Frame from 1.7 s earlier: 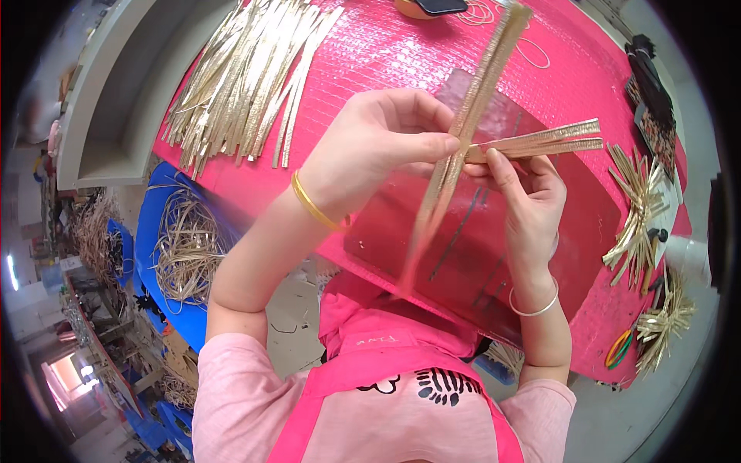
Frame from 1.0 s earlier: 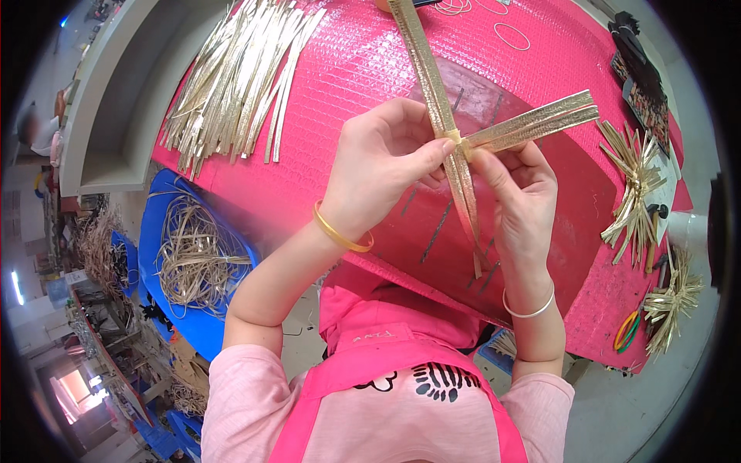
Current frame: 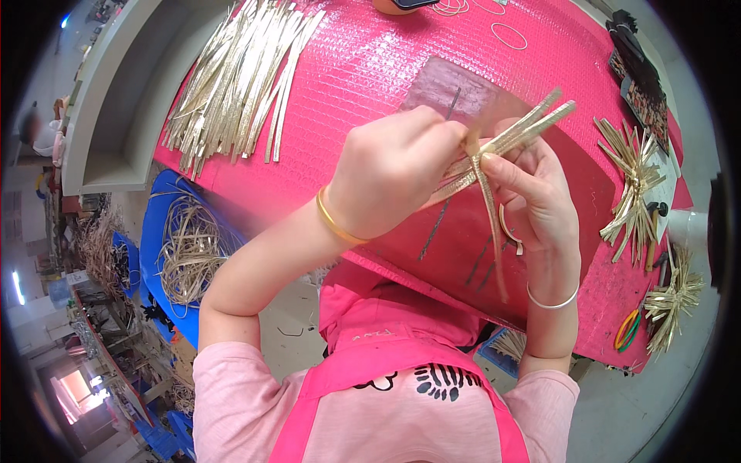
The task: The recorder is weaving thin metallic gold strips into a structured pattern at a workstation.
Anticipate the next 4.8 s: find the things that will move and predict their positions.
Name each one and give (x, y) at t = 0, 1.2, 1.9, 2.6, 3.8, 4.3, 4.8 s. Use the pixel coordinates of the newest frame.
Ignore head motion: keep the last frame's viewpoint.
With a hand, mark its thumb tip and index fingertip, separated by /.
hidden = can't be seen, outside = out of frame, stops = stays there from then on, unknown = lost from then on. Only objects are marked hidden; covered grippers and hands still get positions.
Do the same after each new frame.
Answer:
gold strip braid: (475, 155) (451, 132) (466, 138) (482, 161) (462, 155) (465, 156) (458, 150)
thin yellowish tape roll: (513, 228) (472, 213) (504, 212) (536, 211) (512, 226) hidden hidden
left hand: (446, 149)/(454, 134) (444, 135)/(429, 138) (455, 135)/(453, 136) (469, 173)/(467, 174) (452, 166)/(452, 169) (434, 164)/(438, 152) (441, 163)/(434, 155)
right hand: (487, 159)/(493, 131) (463, 142)/(472, 140) (482, 150)/(479, 140) (496, 134)/(479, 137) (465, 166)/(461, 148) (473, 165)/(457, 167) (467, 170)/(479, 165)

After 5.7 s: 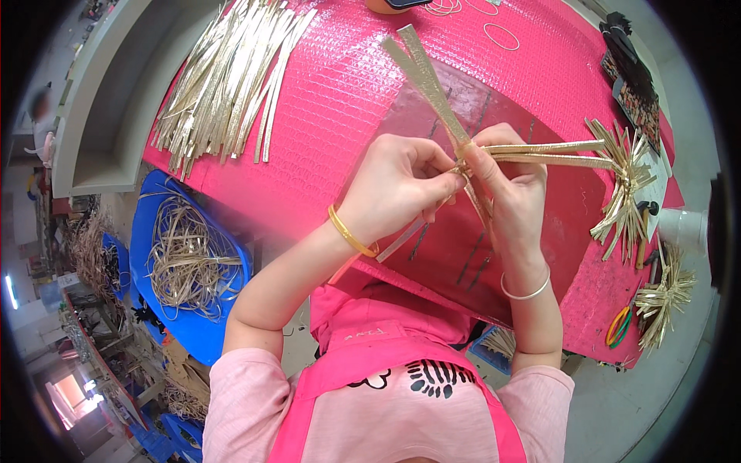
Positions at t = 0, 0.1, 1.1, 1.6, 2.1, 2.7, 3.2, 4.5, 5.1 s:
gold strip braid: (465, 162) (465, 162) (460, 160) (464, 156) (445, 154) (449, 151) (455, 155) (468, 156) (457, 159)
thin yellowish tape roll: hidden hidden (503, 225) (505, 226) hidden hidden hidden (507, 218) (529, 207)
left hand: (459, 175)/(455, 182) (459, 179)/(454, 185) (454, 180)/(449, 181) (447, 161)/(443, 160) (420, 171)/(424, 160) (432, 172)/(432, 163) (451, 152)/(449, 147) (450, 183)/(447, 182) (438, 168)/(435, 165)
right hand: (466, 153)/(469, 152) (469, 149)/(471, 153) (485, 166)/(476, 169) (467, 170)/(459, 162) (455, 174)/(451, 166) (457, 173)/(458, 166) (463, 167)/(462, 154) (474, 174)/(471, 170) (452, 171)/(449, 152)

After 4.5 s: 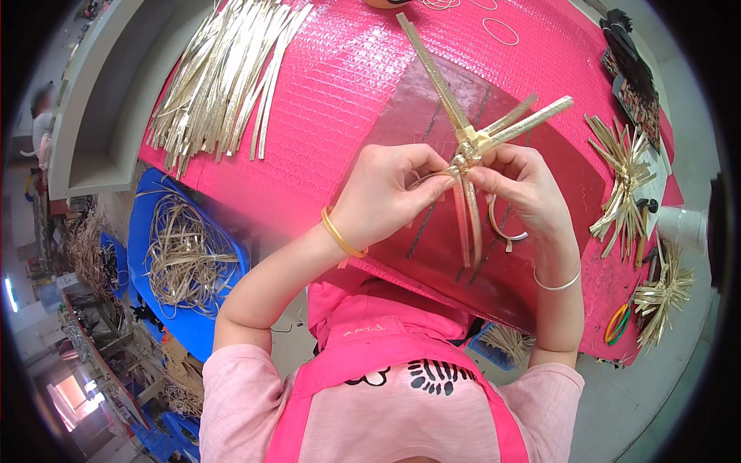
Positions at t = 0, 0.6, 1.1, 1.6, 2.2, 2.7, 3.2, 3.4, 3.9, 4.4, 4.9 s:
gold strip braid: (467, 153) (455, 157) (454, 149) (451, 147) (446, 154) (463, 144) (479, 153) (471, 143) (463, 142) (469, 175) (479, 209)
thin yellowish tape roll: (506, 216) (529, 206) (527, 204) (527, 209) hidden hidden (504, 212) (505, 223) (507, 230) (536, 205) (537, 231)
left hand: (448, 181)/(446, 180) (436, 166)/(433, 163) (428, 174)/(429, 161) (423, 174)/(425, 160) (428, 152)/(425, 150) (446, 146)/(447, 120) (465, 179)/(466, 185) (454, 177)/(452, 178) (452, 166)/(460, 174) (450, 204)/(455, 203) (459, 231)/(470, 231)
right hand: (473, 172)/(470, 167) (450, 168)/(447, 149) (458, 179)/(449, 171) (455, 177)/(449, 168) (459, 163)/(457, 154) (472, 154)/(465, 142) (488, 137)/(473, 143) (484, 134)/(466, 148) (473, 167)/(470, 169) (539, 187)/(534, 175) (508, 201)/(514, 187)

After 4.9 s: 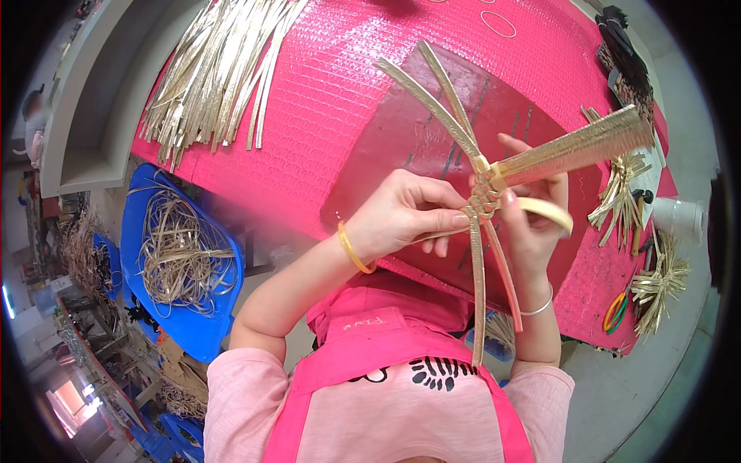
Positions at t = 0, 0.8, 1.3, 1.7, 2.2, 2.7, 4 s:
gold strip braid: (484, 194) (466, 148) (457, 146) (485, 161) (480, 168) (439, 189) (434, 153)
thin yellowish tape roll: (542, 216) (517, 212) (513, 227) (511, 218) (498, 228) (483, 226) (503, 235)
left hand: (465, 217)/(474, 217) (453, 175)/(464, 169) (443, 163)/(458, 166) (461, 178)/(467, 156) (431, 172)/(447, 172) (423, 194)/(431, 179) (452, 224)/(448, 226)
right hand: (512, 187)/(518, 173) (467, 178)/(470, 180) (467, 185)/(468, 185) (471, 188)/(471, 188) (460, 196)/(461, 189) (436, 199)/(442, 193) (466, 214)/(463, 179)

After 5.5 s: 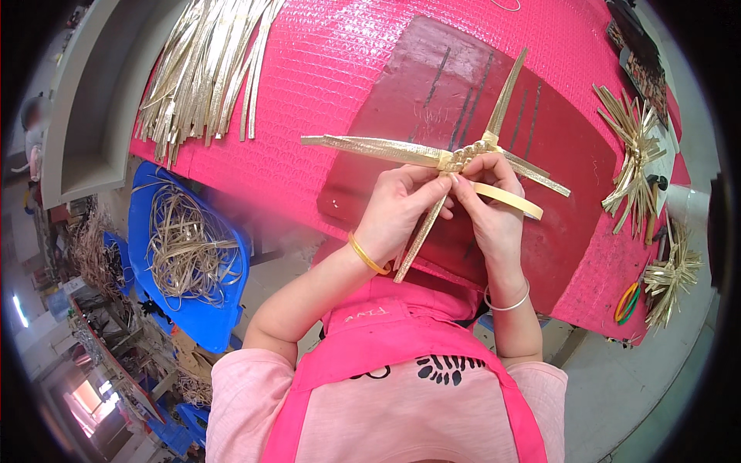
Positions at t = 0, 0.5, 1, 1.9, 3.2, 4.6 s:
gold strip braid: (465, 155) (490, 173) (466, 153) (438, 128) hidden hidden
thin yellowish tape roll: (508, 201) (503, 208) (517, 220) (534, 192) (503, 175) (519, 171)
gold strip braid: hidden hidden hidden hidden (336, 45) (402, 99)
left hand: (447, 175)/(457, 173) (459, 190)/(479, 170) (453, 172)/(468, 162) (439, 167)/(447, 153) (324, 64)/(329, 60) (378, 96)/(384, 91)
right hand: (458, 175)/(468, 171) (472, 180)/(469, 168) (467, 187)/(473, 178) (511, 148)/(505, 156) (466, 125)/(449, 114) (437, 98)/(426, 93)

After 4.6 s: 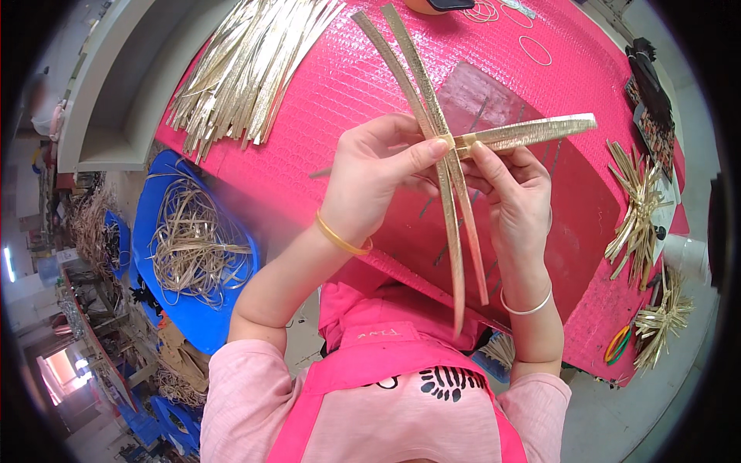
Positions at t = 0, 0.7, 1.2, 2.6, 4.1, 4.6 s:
thin yellowish tape roll: (542, 220) (529, 223) (519, 225) hidden (552, 219) (554, 227)
gold strip braid: (454, 146) (462, 156) (470, 152) (498, 144) (479, 151) (485, 125)
left hand: (437, 140)/(439, 135) (459, 166)/(459, 144) (466, 168)/(470, 156) (494, 158)/(487, 158) (460, 163)/(460, 153) (470, 140)/(472, 144)
right hand: (483, 150)/(473, 143) (478, 167)/(478, 150) (494, 159)/(483, 143) (507, 155)/(501, 149) (487, 170)/(479, 158) (485, 152)/(490, 148)

